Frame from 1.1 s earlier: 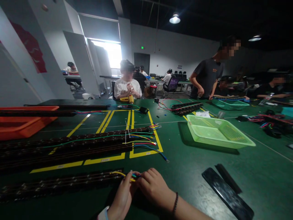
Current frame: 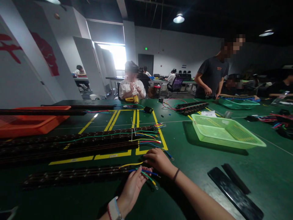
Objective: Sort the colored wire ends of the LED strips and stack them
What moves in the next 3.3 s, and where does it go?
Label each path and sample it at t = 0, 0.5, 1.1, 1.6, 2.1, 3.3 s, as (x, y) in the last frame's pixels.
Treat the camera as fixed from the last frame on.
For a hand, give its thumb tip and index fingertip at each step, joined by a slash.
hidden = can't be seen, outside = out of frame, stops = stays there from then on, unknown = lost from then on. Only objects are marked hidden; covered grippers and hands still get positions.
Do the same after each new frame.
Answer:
left hand: (144, 167)/(145, 168) (144, 166)/(146, 167) (143, 165)/(145, 169) (143, 165)/(145, 170) (142, 164)/(146, 168) (152, 173)/(155, 181)
right hand: (146, 160)/(144, 158) (149, 181)/(151, 174) (153, 163)/(155, 163) (149, 164)/(154, 163) (152, 175)/(156, 176) (156, 152)/(159, 159)

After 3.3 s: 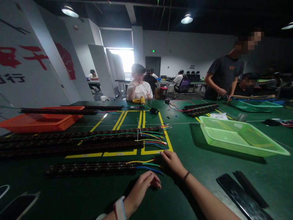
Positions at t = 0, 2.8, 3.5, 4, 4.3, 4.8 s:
short black LED strip with colored wires: (92, 168) (105, 155) (108, 154) (105, 153) (104, 152) (101, 151)
long black LED strip with colored wires: (79, 134) (79, 137) (80, 130) (78, 119) (78, 120) (81, 139)
left hand: (156, 173)/(159, 182) (93, 157)/(75, 151) (93, 155)/(75, 151) unknown
right hand: (160, 153)/(163, 161) (155, 129)/(160, 130) (155, 98)/(159, 105) (135, 47)/(148, 72) (131, 52)/(154, 76) (160, 124)/(169, 134)

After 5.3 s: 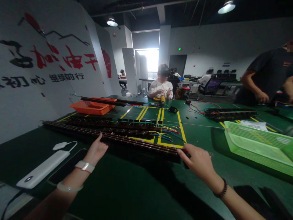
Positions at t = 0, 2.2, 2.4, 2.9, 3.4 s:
long black LED strip with colored wires: (108, 137) (108, 136) (110, 137) (122, 141) (125, 142)
right hand: (178, 151)/(184, 155) (173, 167)/(170, 153) (177, 156)/(177, 149) (180, 162)/(178, 157) (181, 164)/(180, 162)

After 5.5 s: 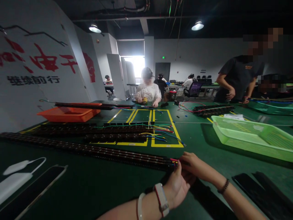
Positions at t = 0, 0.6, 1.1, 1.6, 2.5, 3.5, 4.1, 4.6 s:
long black LED strip with colored wires: (89, 150) (92, 153) (91, 153) (88, 154) (84, 153) (88, 153) stops
left hand: (179, 161)/(189, 164) (176, 158)/(181, 158) (174, 159)/(178, 162) (173, 160)/(183, 163) (177, 159)/(188, 167) (175, 159)/(190, 170) stops
right hand: (179, 164)/(177, 165) (178, 165)/(176, 165) (181, 166)/(178, 162) (178, 162)/(185, 168) (187, 154)/(191, 165) (181, 163)/(187, 168) (182, 154)/(191, 165) (184, 167)/(193, 175)

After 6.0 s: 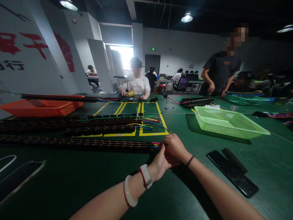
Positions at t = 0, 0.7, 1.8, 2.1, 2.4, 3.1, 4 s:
long black LED strip with colored wires: (71, 143) (72, 143) (71, 142) (71, 143) (72, 143) (73, 142) (61, 143)
left hand: (165, 144)/(174, 151) (162, 143)/(165, 146) (160, 143)/(169, 145) (161, 143)/(168, 146) (161, 142)/(171, 148) (162, 143)/(168, 149) (162, 143)/(170, 151)
right hand: (164, 143)/(163, 146) (161, 149)/(163, 151) (163, 144)/(169, 148) (163, 140)/(167, 146) (161, 137)/(166, 142) (167, 146)/(174, 150) (168, 152)/(176, 161)

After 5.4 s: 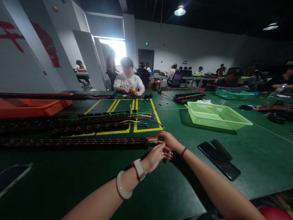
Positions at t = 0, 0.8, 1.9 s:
long black LED strip with colored wires: (66, 144) (72, 145) (72, 145)
black smartphone: (218, 160) (213, 157) (210, 163)
right hand: (156, 142)/(157, 140) (215, 165)/(220, 155) (209, 168)/(215, 155)

